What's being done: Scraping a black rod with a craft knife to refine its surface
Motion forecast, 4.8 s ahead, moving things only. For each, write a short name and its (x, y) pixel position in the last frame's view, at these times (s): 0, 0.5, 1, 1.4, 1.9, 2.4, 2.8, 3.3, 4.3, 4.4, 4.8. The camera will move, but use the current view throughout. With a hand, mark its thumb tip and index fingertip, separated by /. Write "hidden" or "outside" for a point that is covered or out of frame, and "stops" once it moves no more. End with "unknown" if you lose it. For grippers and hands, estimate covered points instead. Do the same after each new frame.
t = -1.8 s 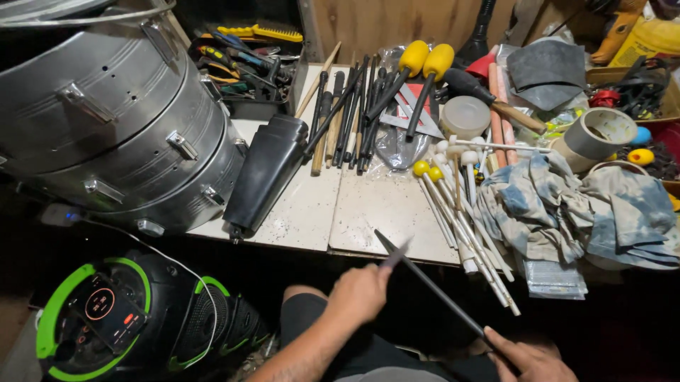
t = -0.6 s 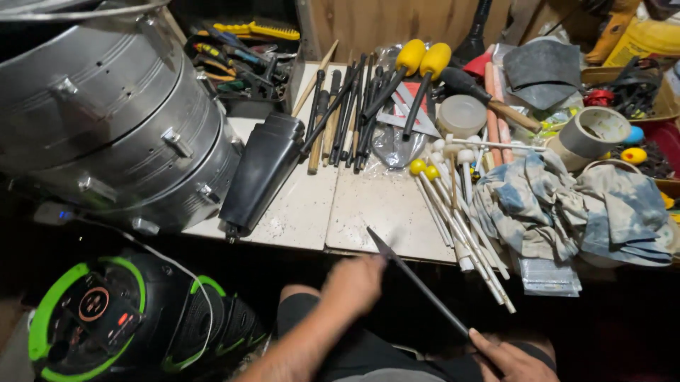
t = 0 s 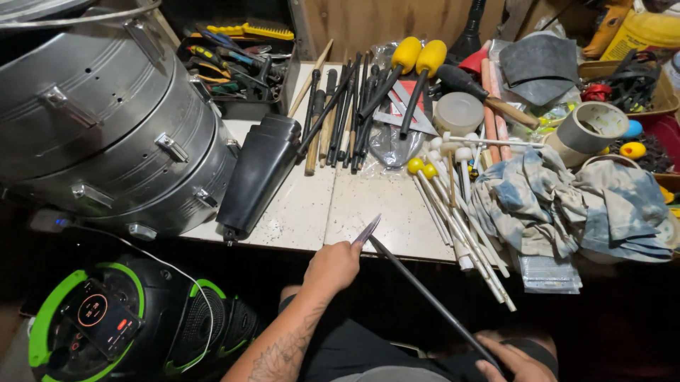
purple-bladed craft knife: (362, 238) (364, 236) (389, 262) (390, 267) (375, 256) (377, 258) (389, 268) (368, 249) (424, 305) (431, 312) (361, 297)
long black rod: (433, 301) (430, 296) (427, 291) (426, 291) (425, 292) (427, 291) (424, 290) (422, 287) (420, 286) (421, 288) (431, 267)
left hand: (361, 242)/(349, 257) (372, 251)/(363, 266) (382, 261)/(372, 275) (388, 273)/(378, 281) (373, 261)/(364, 272) (373, 262)/(363, 274) (380, 266)/(371, 279) (370, 254)/(364, 263) (407, 309)/(394, 319) (415, 318)/(399, 331) (364, 308)/(346, 321)
right hand: (482, 362)/(482, 331) (482, 354)/(479, 329) (480, 351)/(475, 329) (477, 351)/(477, 328) (479, 348)/(478, 323) (479, 344)/(476, 324) (476, 340)/(478, 318) (482, 350)/(478, 321) (468, 342)/(470, 319) (468, 344)/(471, 322) (464, 330)/(468, 308)

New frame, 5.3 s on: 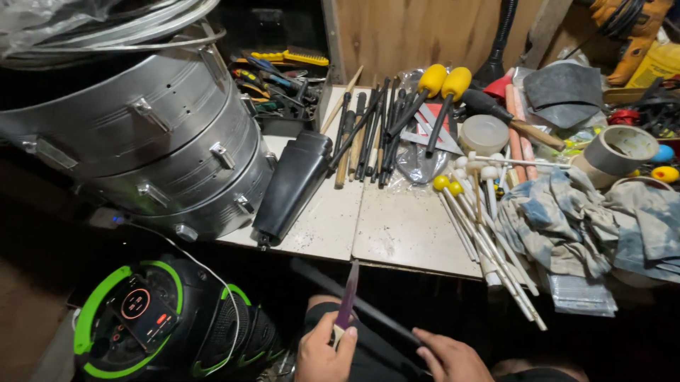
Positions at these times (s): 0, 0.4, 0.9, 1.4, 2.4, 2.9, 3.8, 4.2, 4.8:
purple-bladed craft knife: (345, 309) (340, 303) (308, 257) (288, 330) (290, 334) (286, 343) (294, 307) (351, 270) (387, 247)
long black rod: (367, 308) (404, 310) (401, 316) (398, 302) hidden hidden hidden (439, 296) (452, 317)
left hand: (352, 330)/(347, 316) (342, 329)/(336, 304) (308, 268)/(315, 273) (290, 344)/(286, 360) (293, 349)/(286, 365) (290, 357)/(285, 374) (298, 326)/(296, 324) (347, 283)/(341, 291) (385, 253)/(370, 262)
right hand: (425, 349)/(419, 328) (452, 358)/(452, 338) (455, 366)/(450, 352) (453, 357)/(450, 345) unknown

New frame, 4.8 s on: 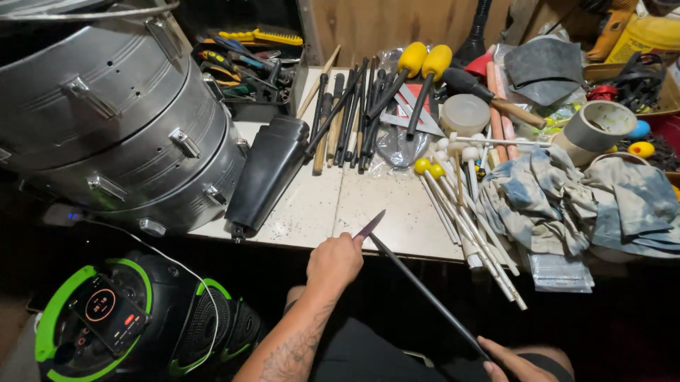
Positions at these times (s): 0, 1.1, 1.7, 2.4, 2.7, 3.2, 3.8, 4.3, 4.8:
purple-bladed craft knife: (364, 232) (361, 246) (365, 241) (366, 244) (364, 243) (369, 248) (373, 248) (376, 247) (393, 261)
long black rod: (432, 300) (437, 297) (432, 295) (429, 292) (427, 291) (431, 287) stops
left hand: (362, 239)/(348, 249) (359, 250)/(347, 262) (364, 248)/(353, 264) (367, 252)/(359, 268) (369, 256)/(360, 272) (367, 255)/(356, 271) (369, 252)/(360, 270) (379, 257)/(371, 274) (383, 259)/(373, 274)
right hand: (492, 359)/(488, 333) (501, 360)/(493, 331) (500, 361)/(487, 332) (500, 366)/(488, 330) (494, 358)/(486, 324) (496, 353)/(490, 322) (503, 364)/(490, 327) (502, 367)/(488, 331) (506, 356)/(489, 334)

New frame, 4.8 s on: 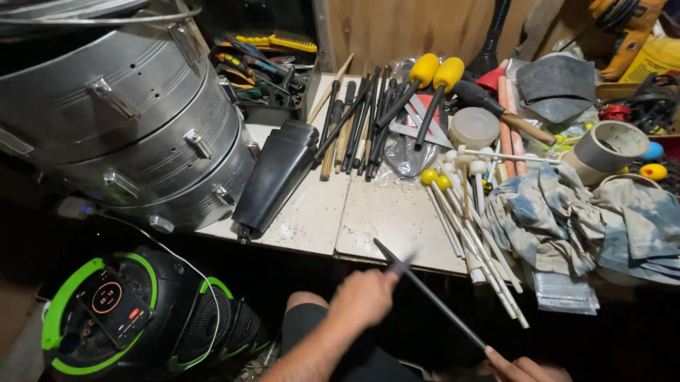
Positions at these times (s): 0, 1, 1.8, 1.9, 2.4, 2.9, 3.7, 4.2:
purple-bladed craft knife: (396, 272) (382, 253) (372, 241) (402, 265) (376, 242) (401, 270) (389, 260) (386, 262)
left hand: (387, 269)/(376, 283) (375, 259)/(363, 267) (380, 248)/(367, 265) (394, 259)/(378, 277) (383, 250)/(371, 267) (391, 271)/(384, 277) (387, 261)/(373, 275) (388, 269)/(375, 285)
right hand: (506, 374)/(491, 350) (502, 381)/(485, 347) (485, 359)/(489, 330) (485, 360)/(489, 330) (482, 360)/(485, 332) (482, 356)/(485, 332) (485, 351)/(481, 341) (486, 346)/(470, 356)

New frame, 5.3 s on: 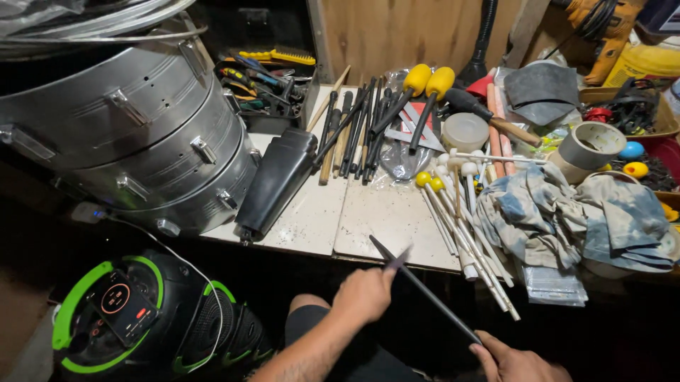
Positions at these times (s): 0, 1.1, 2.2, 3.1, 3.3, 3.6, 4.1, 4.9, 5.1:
purple-bladed craft knife: (393, 266) (383, 267) (364, 236) (383, 254) (366, 239) (366, 241) (399, 269) (383, 260) (366, 248)
left hand: (387, 263)/(375, 279) (376, 264)/(365, 281) (361, 236)/(348, 254) (381, 253)/(366, 269) (373, 247)/(360, 263) (374, 248)/(360, 266) (388, 267)/(379, 277) (378, 257)/(367, 271) (369, 253)/(356, 270)
right hand: (473, 344)/(477, 331) (481, 352)/(483, 320) (479, 353)/(479, 326) (468, 349)/(468, 321) (467, 347)/(467, 320) (464, 345)/(462, 318) (463, 343)/(461, 315) (466, 351)/(464, 316) (475, 356)/(468, 318)

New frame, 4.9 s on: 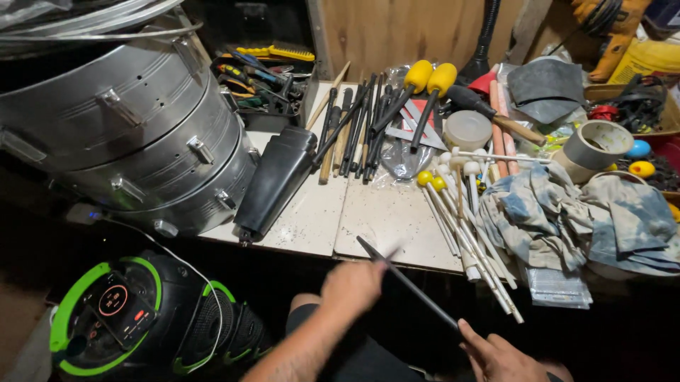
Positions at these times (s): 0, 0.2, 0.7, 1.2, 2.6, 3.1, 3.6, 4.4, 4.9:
purple-bladed craft knife: (385, 261) (367, 249) (380, 264) (364, 249) (369, 259) (380, 272) (354, 246) (383, 266) (364, 243)
left hand: (379, 259)/(367, 273) (370, 254)/(357, 272) (375, 260)/(361, 275) (365, 250)/(351, 263) (358, 270)/(356, 271) (364, 275)/(361, 275) (350, 256)/(344, 262) (377, 262)/(367, 282) (373, 258)/(364, 272)
right hand: (467, 353)/(466, 317) (476, 358)/(470, 319) (477, 366)/(467, 321) (475, 348)/(475, 321) (476, 370)/(468, 323) (471, 360)/(465, 320) (471, 361)/(466, 318) (479, 367)/(467, 324) (482, 366)/(466, 327)

